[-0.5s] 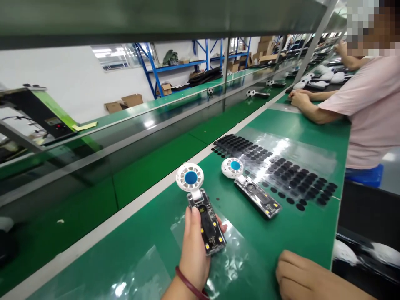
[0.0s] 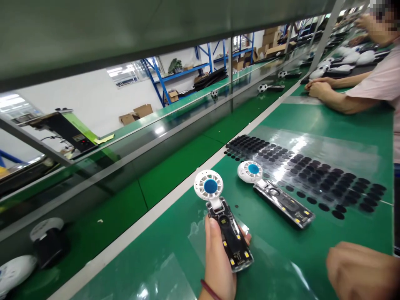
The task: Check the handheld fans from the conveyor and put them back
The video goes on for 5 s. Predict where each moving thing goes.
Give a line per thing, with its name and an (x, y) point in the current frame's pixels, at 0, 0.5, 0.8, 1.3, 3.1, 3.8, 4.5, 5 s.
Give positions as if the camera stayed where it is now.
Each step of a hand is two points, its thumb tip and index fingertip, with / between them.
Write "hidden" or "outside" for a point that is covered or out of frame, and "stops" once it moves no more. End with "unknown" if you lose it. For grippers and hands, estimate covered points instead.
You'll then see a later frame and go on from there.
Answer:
white-headed handheld fan with blue center: (222, 219) (224, 217) (224, 214) (224, 214) (197, 142) stops
white-headed handheld fan with blue center: (273, 192) (273, 192) (273, 192) (273, 192) hidden (239, 244) (243, 239) (244, 237)
left hand: (211, 216)/(224, 214) (215, 217)/(222, 208) (216, 216)/(224, 208) (217, 216)/(219, 206) (211, 160)/(210, 159) (215, 211)/(248, 226) unknown

